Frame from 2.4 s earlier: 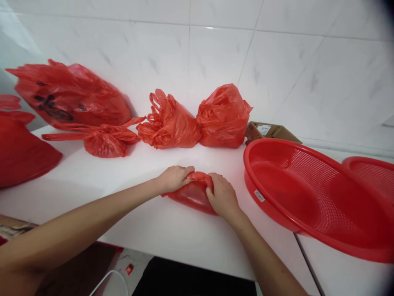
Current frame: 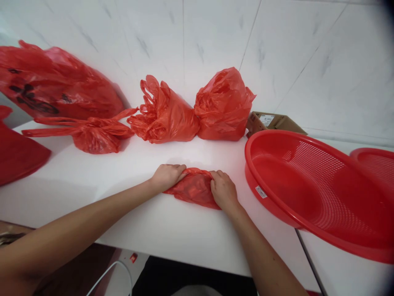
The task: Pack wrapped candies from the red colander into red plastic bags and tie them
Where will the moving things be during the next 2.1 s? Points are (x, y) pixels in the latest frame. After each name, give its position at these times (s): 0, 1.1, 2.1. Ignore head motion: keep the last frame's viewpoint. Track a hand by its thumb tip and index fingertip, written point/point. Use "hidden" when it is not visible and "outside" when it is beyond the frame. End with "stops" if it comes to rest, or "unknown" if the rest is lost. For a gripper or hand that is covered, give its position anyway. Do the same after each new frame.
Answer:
small filled red plastic bag: (195, 188) (195, 191) (190, 205)
left hand: (186, 173)/(181, 173) (173, 189)/(160, 190) (187, 188)/(191, 185)
right hand: (215, 180)/(208, 177) (217, 185)/(208, 181) (223, 177)/(221, 174)

